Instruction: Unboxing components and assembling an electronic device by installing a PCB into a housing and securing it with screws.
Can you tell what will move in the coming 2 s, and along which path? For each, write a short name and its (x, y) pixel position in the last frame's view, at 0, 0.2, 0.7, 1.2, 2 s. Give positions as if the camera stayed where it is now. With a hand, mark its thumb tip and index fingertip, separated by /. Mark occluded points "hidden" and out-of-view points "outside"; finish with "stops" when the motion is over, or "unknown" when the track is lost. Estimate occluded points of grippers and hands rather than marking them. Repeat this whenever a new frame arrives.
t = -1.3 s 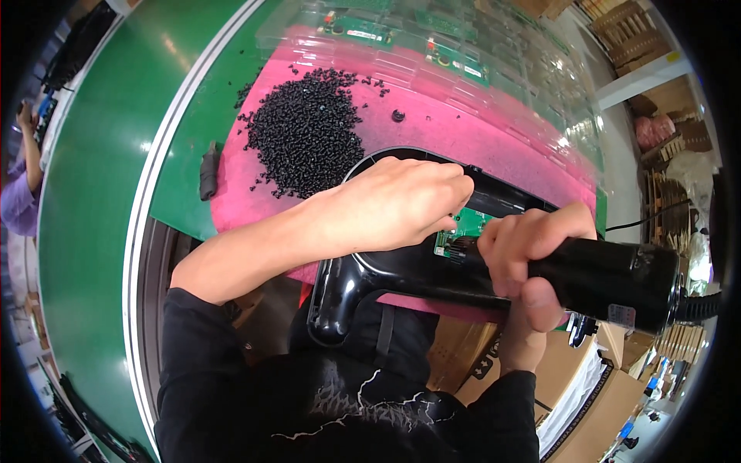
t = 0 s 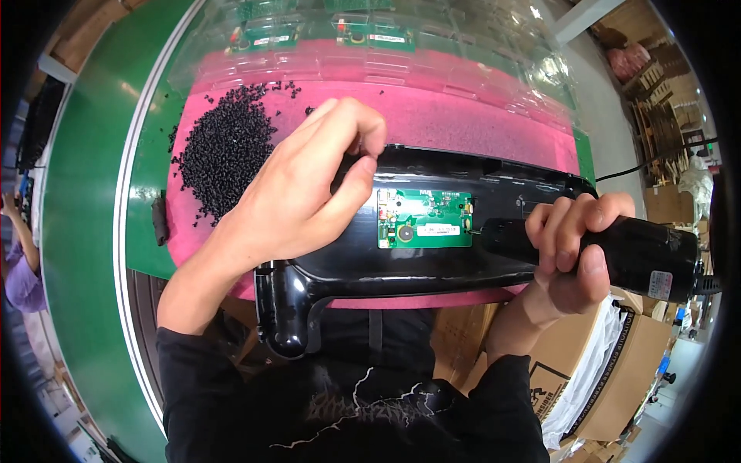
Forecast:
black electric screwdriver: (596, 251) (598, 248) (584, 248) (566, 174) (642, 207)
left hand: (358, 165)/(362, 140) (364, 160)/(383, 136) (398, 242)/(438, 162) (151, 159)/(403, 76) (348, 169)/(392, 97)
right hand: (595, 256)/(603, 212) (594, 258)/(607, 211) (550, 262)/(565, 212) (602, 144)/(587, 125) (618, 263)/(615, 210)

